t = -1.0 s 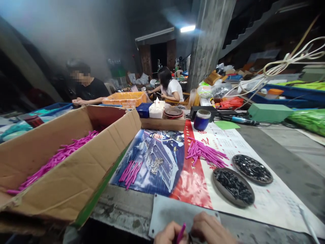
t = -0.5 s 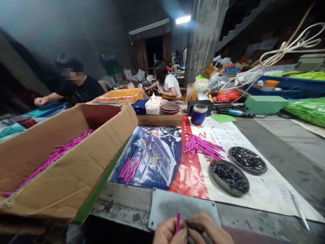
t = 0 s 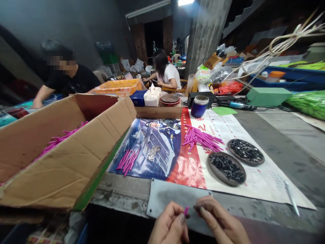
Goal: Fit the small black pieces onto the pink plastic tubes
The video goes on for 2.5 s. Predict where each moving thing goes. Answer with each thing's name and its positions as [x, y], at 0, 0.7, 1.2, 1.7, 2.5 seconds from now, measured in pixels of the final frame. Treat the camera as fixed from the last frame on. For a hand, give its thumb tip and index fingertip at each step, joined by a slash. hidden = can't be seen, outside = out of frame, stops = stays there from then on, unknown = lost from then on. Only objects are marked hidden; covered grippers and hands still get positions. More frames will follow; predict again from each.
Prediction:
pink plastic tube: [186, 212] [188, 237] [185, 236] [188, 231] hidden
left hand: [185, 211]/[188, 220] [183, 241]/outside [183, 240]/outside [181, 232]/[185, 237] [183, 238]/[188, 231]
right hand: [202, 208]/[198, 215] [192, 223]/[193, 236] [192, 235]/[182, 235] [194, 231]/[196, 240] [186, 223]/outside

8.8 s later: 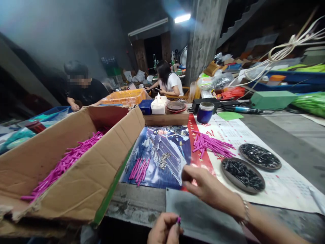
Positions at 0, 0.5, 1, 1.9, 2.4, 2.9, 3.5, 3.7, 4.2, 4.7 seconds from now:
pink plastic tube: hidden [193, 218] [201, 215] [203, 217] [205, 218] [215, 221] [220, 226] [222, 228] [226, 232] [222, 239]
right hand: [187, 182]/[185, 185] [205, 219]/[202, 225] [220, 228]/[210, 218] [213, 221]/[212, 225] [211, 222]/[209, 224] [221, 226]/[217, 228] [232, 226]/[232, 243] [234, 225]/[232, 239] [232, 228]/outside [221, 222]/[238, 200]

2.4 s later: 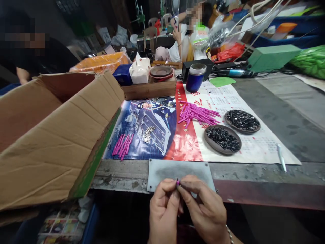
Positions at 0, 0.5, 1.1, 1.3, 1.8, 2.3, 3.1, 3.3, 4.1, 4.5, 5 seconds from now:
pink plastic tube: [178, 183] [186, 185] [190, 189] [191, 190] [195, 193] [191, 197] [188, 197] [163, 187] [170, 186] [173, 186] [179, 196]
left hand: [178, 189]/[180, 189] [189, 193]/[187, 194] [196, 200]/[195, 204] [197, 200]/[197, 206] [193, 202]/[198, 207] [187, 202]/[190, 200] [182, 203]/[187, 203] [158, 191]/[165, 191] [162, 181]/[169, 185] [167, 191]/[173, 197] [175, 202]/[179, 202]
right hand: [182, 186]/[180, 189] [191, 189]/[187, 191] [201, 188]/[198, 201] [203, 187]/[199, 197] [199, 191]/[198, 205] [192, 184]/[210, 165] [190, 194]/[193, 189] [217, 178]/[217, 169] [225, 184]/[217, 182] [211, 198]/[206, 197] [180, 199]/[179, 205]

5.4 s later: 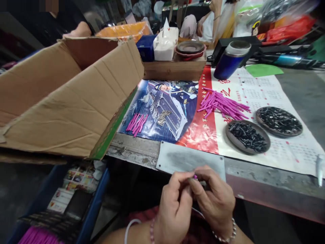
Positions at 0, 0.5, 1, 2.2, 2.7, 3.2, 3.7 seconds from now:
pink plastic tube: [195, 178] [195, 179] [195, 183] [188, 177] [188, 181] [190, 183] [187, 191]
left hand: [190, 185]/[196, 179] [191, 186]/[197, 180] [190, 188]/[197, 187] [182, 184]/[188, 179] [183, 187]/[189, 183] [185, 189]/[191, 183] [181, 195]/[186, 193]
right hand: [192, 177]/[193, 182] [197, 175]/[199, 181] [197, 174]/[195, 170] [189, 178]/[186, 182] [193, 181]/[188, 181] [197, 178]/[192, 187] [192, 185]/[193, 193]

